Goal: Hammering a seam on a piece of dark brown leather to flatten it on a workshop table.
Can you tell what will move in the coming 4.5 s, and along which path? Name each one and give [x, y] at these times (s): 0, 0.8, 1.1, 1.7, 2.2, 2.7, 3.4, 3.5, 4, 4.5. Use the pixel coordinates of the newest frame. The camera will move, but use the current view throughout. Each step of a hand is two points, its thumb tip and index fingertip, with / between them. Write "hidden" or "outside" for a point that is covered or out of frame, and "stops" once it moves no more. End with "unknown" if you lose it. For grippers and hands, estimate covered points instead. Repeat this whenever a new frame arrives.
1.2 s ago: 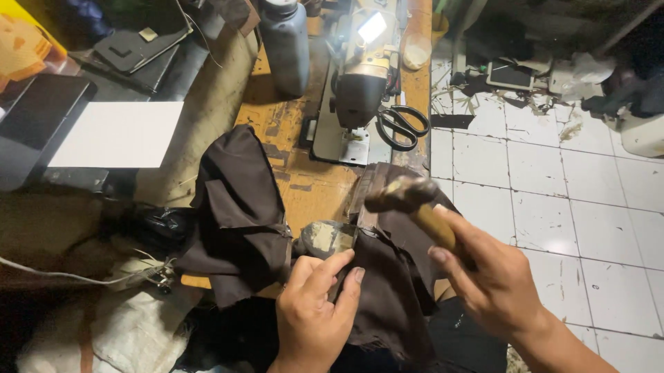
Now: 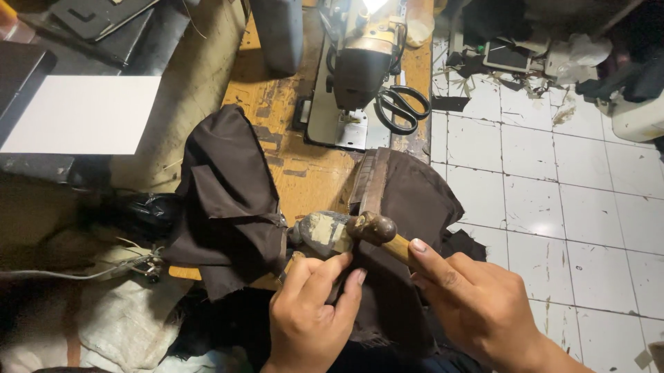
wooden-handled hammer: [394, 243] [396, 255] [392, 259] [425, 228] [398, 237] [398, 235] [395, 241] [397, 243] [398, 251] [397, 232]
dark brown leather piece with zipper seam: [399, 247] [402, 245] [401, 247] [400, 258] [389, 254] [391, 266] [395, 269] [395, 269] [396, 268] [399, 260]
left hand: [356, 270]/[348, 257] [356, 279]/[348, 264] [357, 277]/[348, 262] [351, 260]/[351, 256] [345, 319]/[340, 276] [350, 294]/[338, 279] [347, 274]/[345, 257] [347, 275]/[345, 257] [348, 272]/[347, 257] [355, 265]/[351, 249]
right hand: [423, 274]/[418, 245] [420, 288]/[419, 255] [423, 293]/[418, 260] [447, 277]/[454, 238] [422, 276]/[423, 241] [426, 270]/[424, 240] [425, 278]/[420, 245] [424, 280]/[424, 245] [423, 287]/[425, 252] [426, 267]/[422, 236]

